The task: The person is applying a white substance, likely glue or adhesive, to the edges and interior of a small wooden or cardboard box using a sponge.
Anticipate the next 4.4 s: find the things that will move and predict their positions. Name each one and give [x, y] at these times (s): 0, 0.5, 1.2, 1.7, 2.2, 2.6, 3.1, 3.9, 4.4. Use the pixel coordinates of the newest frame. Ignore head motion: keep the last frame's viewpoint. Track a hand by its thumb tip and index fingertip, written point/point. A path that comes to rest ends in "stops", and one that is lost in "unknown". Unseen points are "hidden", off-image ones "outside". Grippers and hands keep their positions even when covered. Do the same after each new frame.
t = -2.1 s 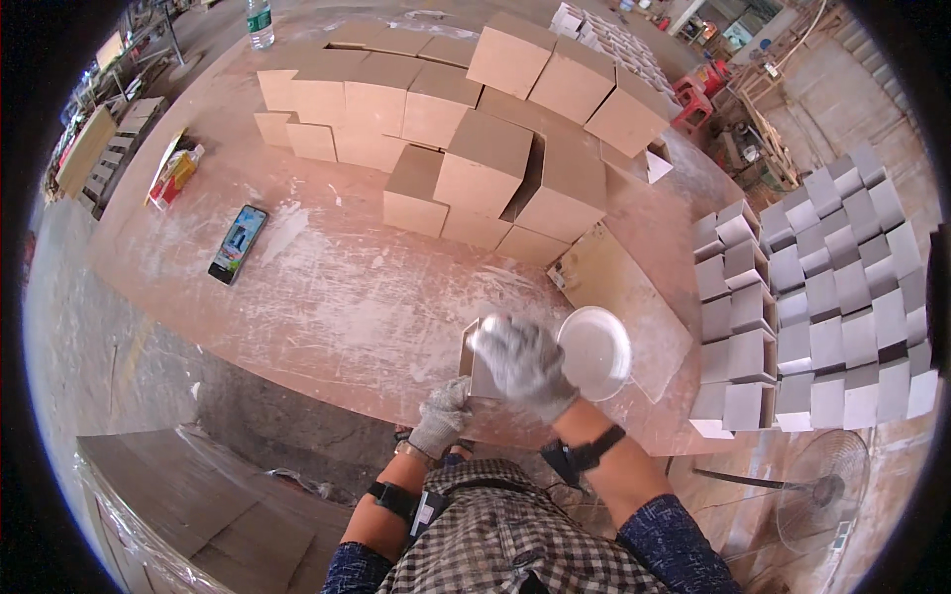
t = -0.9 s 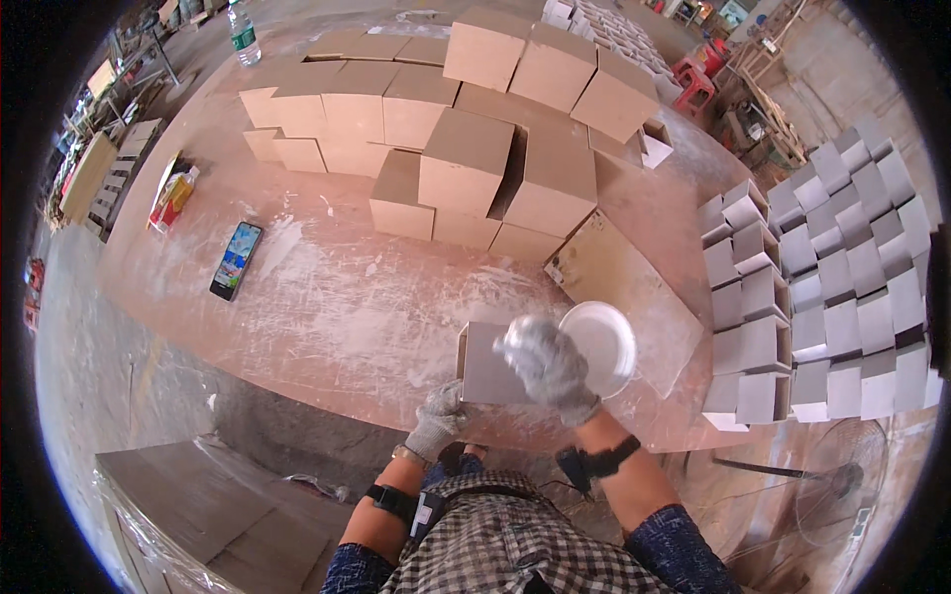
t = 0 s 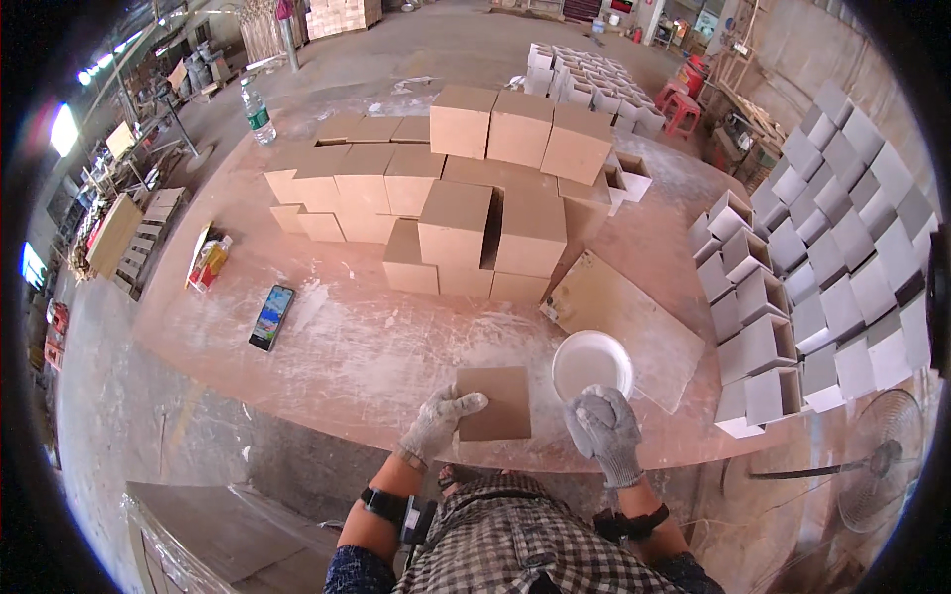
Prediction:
white sponge pad: [576, 426] [548, 399] [532, 426] [537, 435] [617, 380] [638, 390] [632, 395] [643, 410] [634, 398]
left hand: [481, 399]/[488, 391] [488, 440]/[489, 412] [496, 443]/[500, 430] [494, 444]/[500, 430] [494, 449]/[497, 432] [484, 447]/[494, 430] [492, 447]/[496, 428] stops
right hand: [581, 414]/[594, 395] [544, 406]/[546, 387] [540, 424]/[540, 417] [544, 441]/[546, 441] [616, 377]/[618, 376] [634, 385]/[633, 382] [627, 388]/[623, 380] [632, 405]/[633, 400] [634, 395]/[629, 385]

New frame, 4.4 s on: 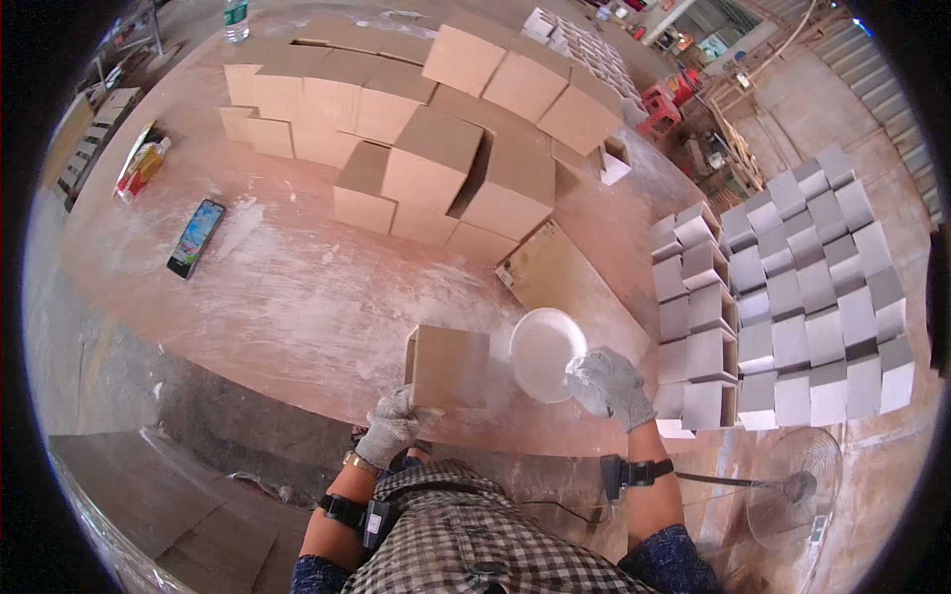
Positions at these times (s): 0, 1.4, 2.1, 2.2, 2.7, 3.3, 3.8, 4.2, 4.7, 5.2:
white sponge pad: [582, 385] [428, 360] [453, 330] [459, 336] [471, 377] [462, 386] [447, 304] [419, 308] [412, 374] [515, 333]
right hand: [583, 381]/[578, 370] [443, 365]/[444, 358] [463, 346]/[457, 338] [468, 352]/[464, 347] [484, 379]/[478, 374] [477, 389]/[474, 384] [455, 334]/[454, 325] [438, 321]/[438, 307] [426, 377]/[425, 364] [511, 343]/[509, 334]

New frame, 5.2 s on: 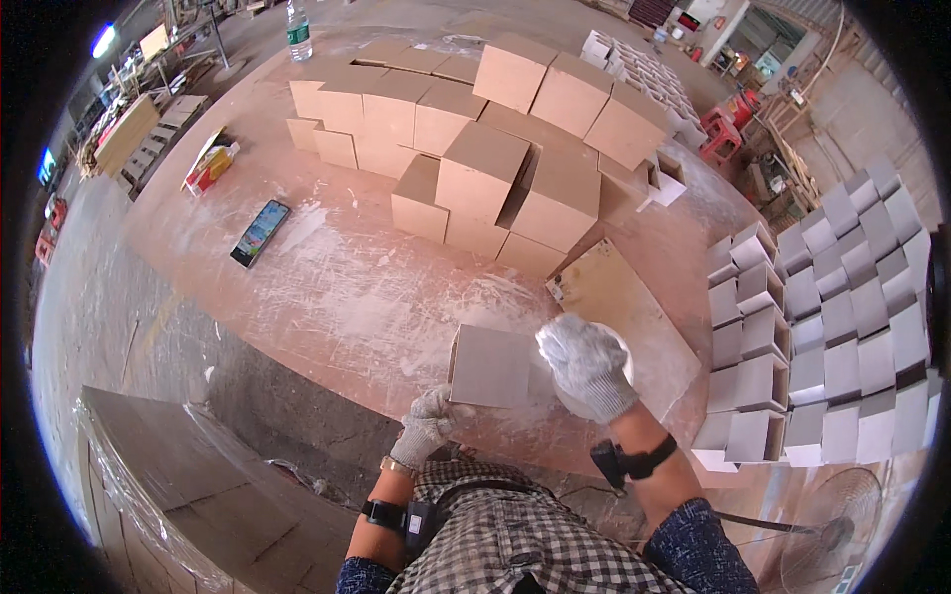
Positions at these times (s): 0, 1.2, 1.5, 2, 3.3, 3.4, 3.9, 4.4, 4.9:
small open-ended wooden box: [492, 365] [490, 369] [494, 365] [483, 356] [433, 377] [434, 379] [403, 459] [359, 425] [422, 335]
white sponge pad: [553, 342] [486, 315] [456, 424] [579, 430] [630, 402] [628, 404] [595, 409] [568, 404] [540, 400]
left hand: [466, 419]/[470, 396] [458, 421]/[466, 395] [458, 420]/[464, 398] [466, 408]/[467, 391] [404, 434]/[413, 440] [395, 434]/[408, 440] [329, 489]/[339, 467] [308, 453]/[322, 436] [402, 317]/[416, 311]
right hand: [548, 351]/[547, 342] [500, 340]/[492, 328] [471, 429]/[467, 416] [586, 415]/[590, 404] [664, 385]/[644, 379] [661, 386]/[640, 380] [622, 386]/[608, 368] [589, 382]/[585, 376] [560, 379]/[566, 374]

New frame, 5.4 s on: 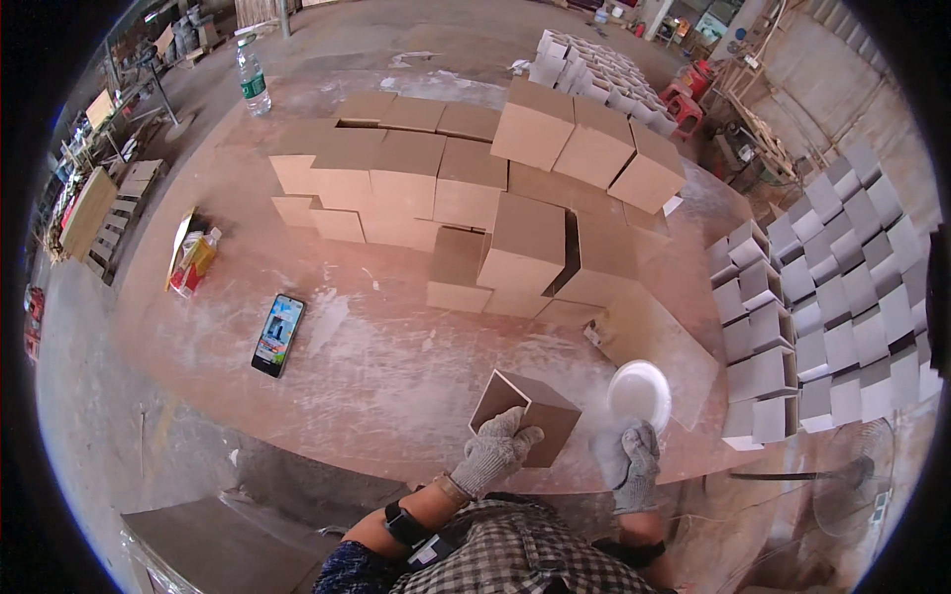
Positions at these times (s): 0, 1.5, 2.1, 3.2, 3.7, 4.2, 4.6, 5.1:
white sponge pad: [612, 453] [587, 464] [597, 486] [566, 421] [559, 410] [555, 407] [564, 446] [553, 423]
left hand: [539, 431]/[533, 419] [276, 362]/[259, 367] [304, 267]/[287, 278] [517, 469]/[519, 444] [520, 472]/[527, 452] [524, 467]/[530, 446] [523, 473]/[534, 454] [524, 470]/[530, 454]
right hand: [626, 435]/[635, 425] [611, 443]/[605, 435] [618, 474]/[612, 465] [568, 431]/[571, 421] [568, 417]/[568, 413] [564, 410]/[569, 406] [572, 442]/[575, 439] [559, 423]/[561, 420]

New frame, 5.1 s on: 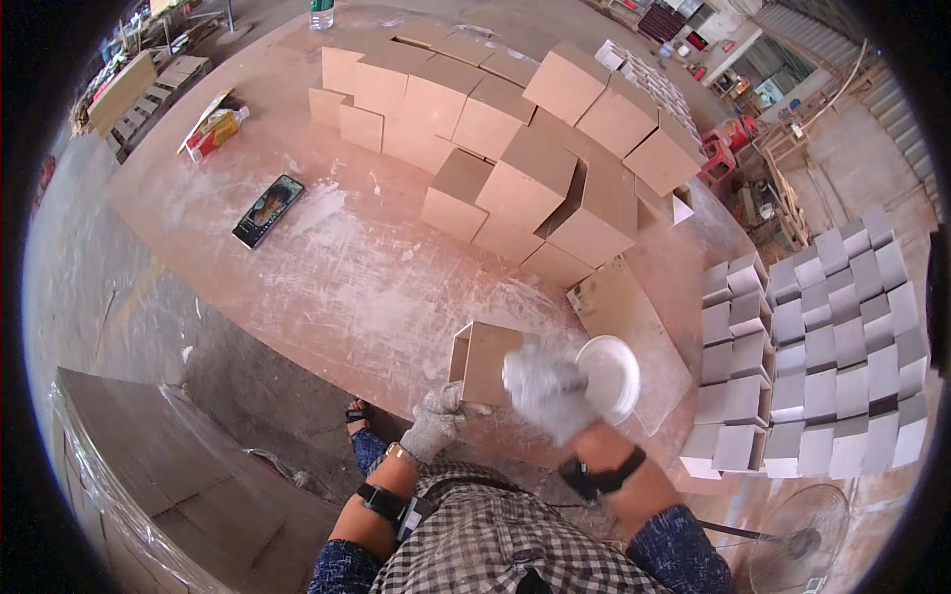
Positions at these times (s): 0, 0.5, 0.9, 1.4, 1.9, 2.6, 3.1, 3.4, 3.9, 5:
white sponge pad: [513, 370] [508, 329] [483, 370] [502, 390] [503, 346] [484, 386] [494, 418] [624, 410] [613, 385] [537, 388]
left hand: [469, 420]/[480, 403] [489, 418]/[492, 397] [469, 417]/[474, 397] [475, 415]/[480, 387] [477, 416]/[486, 396] [474, 418]/[483, 392] [484, 420]/[489, 398] [463, 412]/[471, 397] [464, 417]/[468, 404] [470, 417]/[487, 405]
right hand: [520, 372]/[523, 369] [521, 338]/[523, 335] [494, 399]/[491, 375] [502, 415]/[501, 369] [515, 369]/[507, 345] [501, 391]/[497, 383] [508, 427]/[498, 418] [625, 411]/[628, 403] [611, 396]/[611, 389] [544, 400]/[537, 389]

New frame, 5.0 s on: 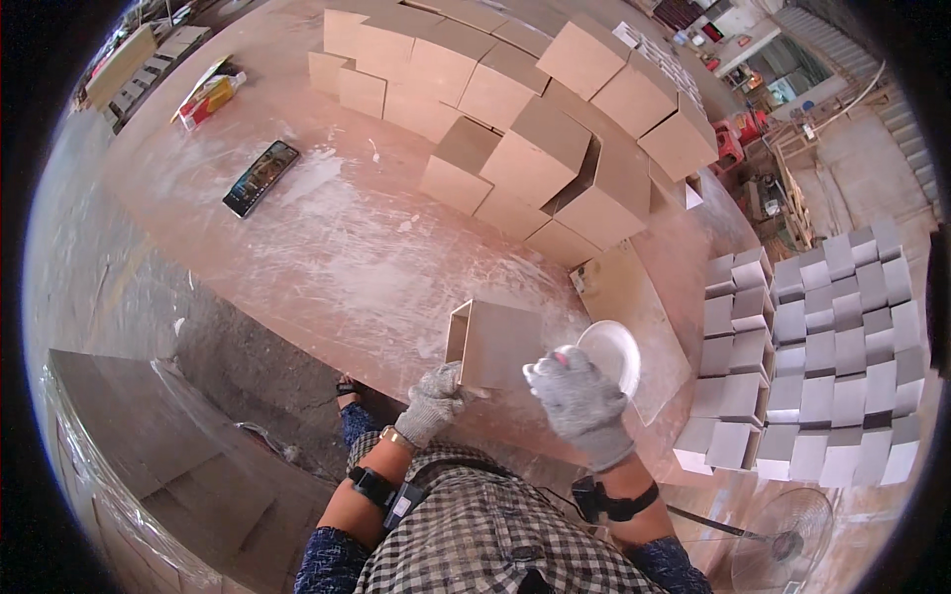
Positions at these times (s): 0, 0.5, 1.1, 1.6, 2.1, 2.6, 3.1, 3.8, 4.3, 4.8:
white sponge pad: [535, 373] [486, 373] [500, 303] [481, 323] [513, 377] [518, 387] [502, 355] [474, 358] [451, 378] [458, 354]
left hand: [463, 399]/[482, 387] [468, 396]/[474, 370] [484, 398]/[492, 377] [478, 399]/[487, 379] [471, 398]/[482, 384] [470, 398]/[479, 388] [472, 395]/[479, 383] [479, 394]/[484, 382] [473, 398]/[474, 381] [465, 405]/[469, 384]
right hand: [542, 385]/[535, 374] [499, 384]/[490, 372] [512, 327]/[506, 314] [496, 334]/[491, 328] [531, 379]/[521, 372] [531, 385]/[524, 376] [511, 363]/[506, 358] [508, 357]/[505, 343] [476, 381]/[475, 374] [488, 364]/[480, 349]

